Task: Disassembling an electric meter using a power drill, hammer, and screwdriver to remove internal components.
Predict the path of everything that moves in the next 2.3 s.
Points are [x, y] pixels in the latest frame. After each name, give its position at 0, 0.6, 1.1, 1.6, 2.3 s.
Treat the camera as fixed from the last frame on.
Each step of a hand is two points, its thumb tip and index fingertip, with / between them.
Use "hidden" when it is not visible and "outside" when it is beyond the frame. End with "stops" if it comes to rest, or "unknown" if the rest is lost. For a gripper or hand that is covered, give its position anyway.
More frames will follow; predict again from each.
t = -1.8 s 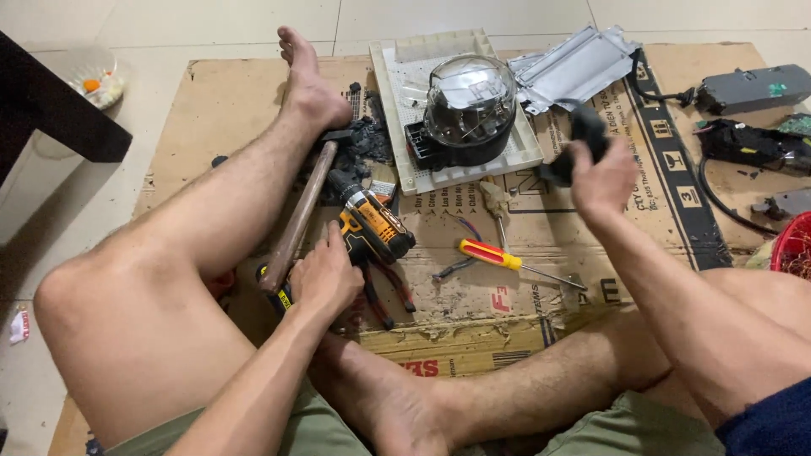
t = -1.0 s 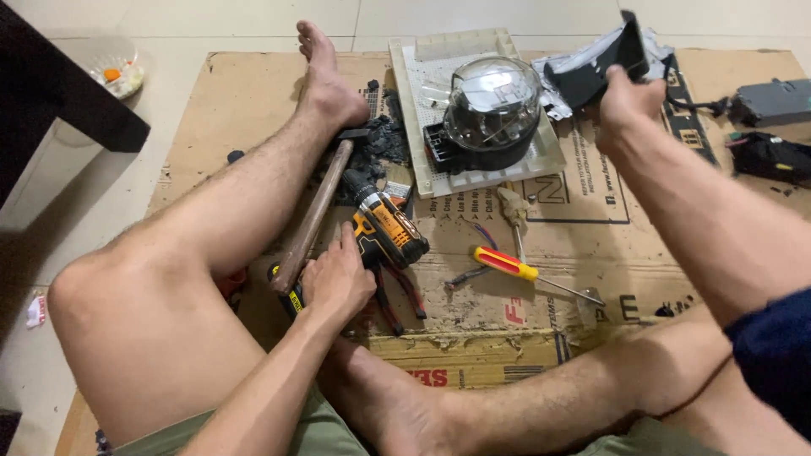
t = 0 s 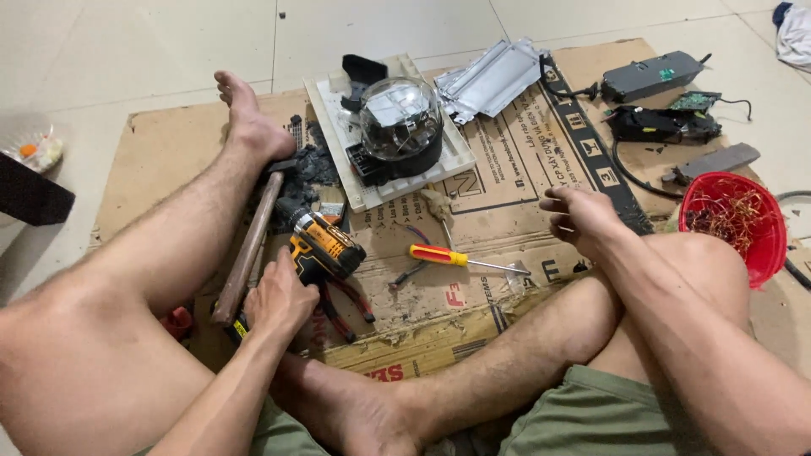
large silver metal plate: [497, 79] [497, 79] [520, 89] [501, 244] [509, 262]
second silver metal plate: [454, 91] [454, 91] [454, 91] [462, 166] [485, 191]
yellow and red screwdriver: [454, 258] [454, 258] [454, 258] [454, 258] [409, 309]
left hand: [309, 291]/[282, 256] [315, 269]/[297, 251] [319, 260]/[302, 244] [412, 311]/[417, 271] [397, 337]/[391, 318]
right hand: [552, 189]/[548, 193] [477, 114]/[468, 126] [549, 118]/[544, 116] [502, 287]/[515, 289] [547, 232]/[553, 241]

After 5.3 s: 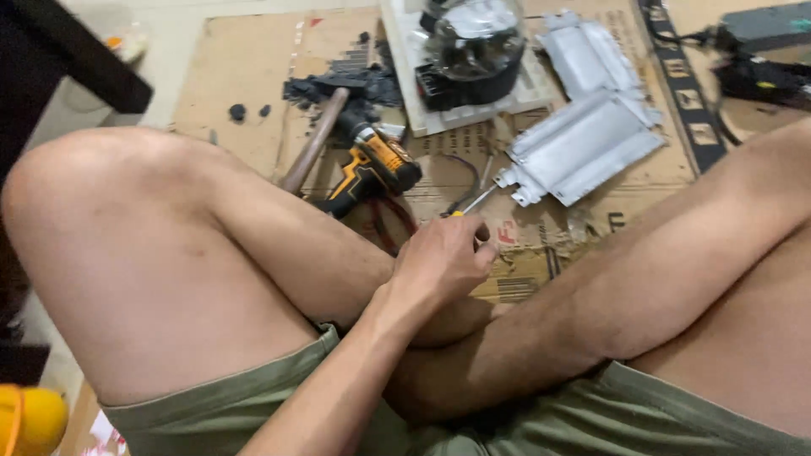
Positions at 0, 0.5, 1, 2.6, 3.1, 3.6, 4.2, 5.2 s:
yellow and red screwdriver: [456, 217] [444, 241] [444, 241] [450, 255] [441, 243] [443, 236] [348, 164] [327, 175]
red basket of copper wire: [809, 199] [809, 199] outside outside stops
left hand: [487, 246]/[481, 244] [398, 245]/[400, 244] [409, 238]/[407, 242] [426, 290]/[418, 288] [419, 268]/[403, 262] [435, 248]/[427, 255] [350, 180]/[341, 178] [352, 200]/[328, 180]
right hand: [791, 388]/[785, 385] [798, 259]/[809, 263] outside unknown

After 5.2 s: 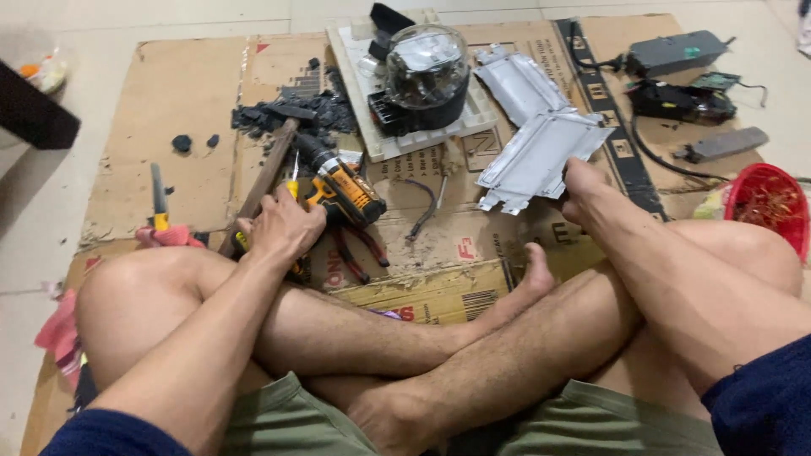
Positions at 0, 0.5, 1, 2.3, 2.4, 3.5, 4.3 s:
large silver metal plate: [542, 160] [653, 115] [629, 169] [423, 220] [431, 212] [511, 101] [511, 101]
yellow and red screwdriver: [291, 190] [262, 177] [255, 188] [246, 191] stops
orange and black cordless drill: [327, 193] [290, 175] [285, 182] [269, 180] stops
left hand: [320, 214]/[292, 195] [304, 209]/[256, 179] [304, 199]/[267, 180] [397, 235]/[392, 226] [406, 232]/[400, 222] [416, 254]/[421, 260] [416, 239]/[419, 244]
right hand: [558, 162]/[563, 171] [664, 156]/[655, 165] [654, 171]/[670, 179] [512, 193]/[520, 194] [501, 202]/[509, 208] [655, 95]/[644, 102] [739, 87]/[727, 94]

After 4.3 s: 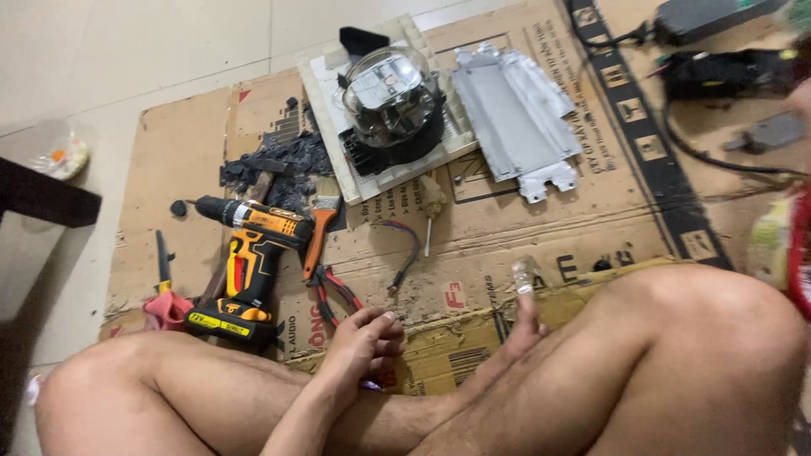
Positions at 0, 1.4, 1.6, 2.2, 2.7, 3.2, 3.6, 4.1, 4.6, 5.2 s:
small circuit board: [403, 313] [403, 313] [403, 313] [403, 313] [403, 313] [403, 313] [418, 284] [413, 308] stops
beige-handled screwdriver: [431, 203] [431, 203] [431, 203] [428, 207] [445, 216] [333, 283] [340, 305] [353, 296] [351, 304] [359, 317]
left hand: [386, 316]/[394, 319] [400, 405]/[399, 391] [405, 386]/[400, 362] [359, 359]/[354, 338] [328, 331]/[330, 303] [323, 328]/[319, 329] [325, 345]/[330, 335] [335, 328]/[340, 319] [333, 333]/[335, 323] [348, 342]/[343, 332]
right hand: [798, 72]/[781, 84] [490, 318]/[497, 302] [480, 335]/[494, 318] [405, 264]/[414, 240] [454, 240]/[444, 238] [441, 310]/[452, 264] [455, 308]/[465, 283] [408, 328]/[428, 292] [414, 316]/[420, 292] [425, 305]/[432, 287]

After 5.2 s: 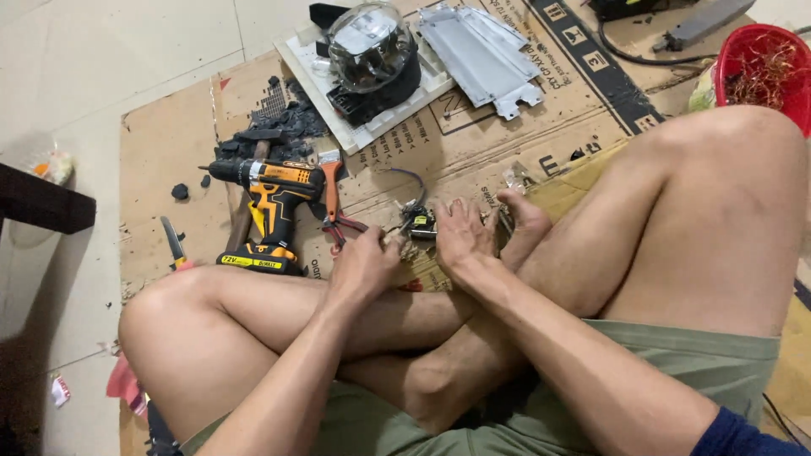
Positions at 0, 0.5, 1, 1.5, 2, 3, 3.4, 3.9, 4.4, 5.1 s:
beige-handled screwdriver: [394, 236] [392, 241] [376, 257] hidden hidden hidden hidden [377, 268] [396, 260] [400, 256]
left hand: [396, 241]/[386, 242] [399, 242]/[391, 241] [391, 260]/[386, 258] [399, 256]/[401, 261] [393, 248]/[401, 255] [390, 249]/[398, 253] [416, 257]/[414, 263] [396, 267]/[399, 254] [409, 264]/[418, 261] [410, 255]/[421, 249]
right hand: [449, 221]/[451, 207] [437, 239]/[431, 218] [425, 245]/[426, 228] [426, 245]/[428, 233] [424, 244]/[428, 233] [431, 247]/[433, 233] [428, 245]/[430, 228] [429, 239]/[438, 203] [440, 245]/[436, 208] [435, 239]/[438, 204]

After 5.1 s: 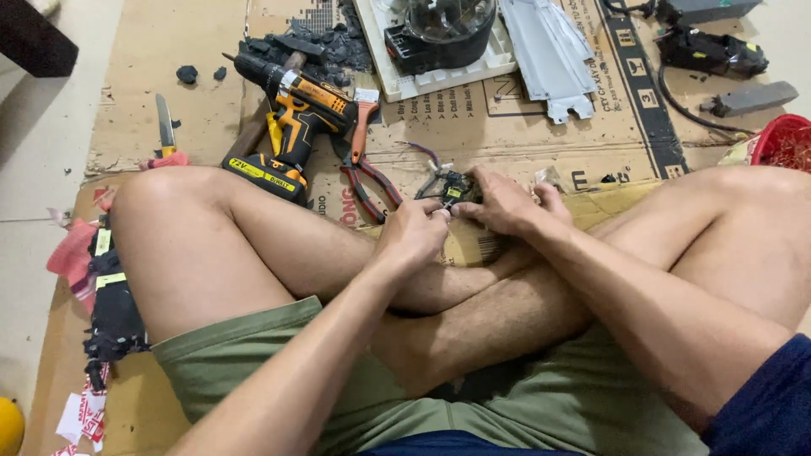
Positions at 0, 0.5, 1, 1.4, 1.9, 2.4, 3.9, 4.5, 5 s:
left hand: [441, 216]/[448, 215] [442, 217]/[446, 214] [441, 224]/[448, 216] [441, 223]/[448, 221] [451, 226]/[443, 224] [441, 227]/[447, 228] [450, 238]/[446, 230] [450, 225]/[447, 228] [431, 224]/[418, 232]
right hand: [457, 210]/[468, 178] [460, 218]/[473, 168] [466, 220]/[467, 180] [477, 219]/[479, 187] [483, 214]/[481, 192] [545, 173]/[500, 164] [472, 217]/[479, 185] [464, 216]/[477, 189] [450, 222]/[467, 189]

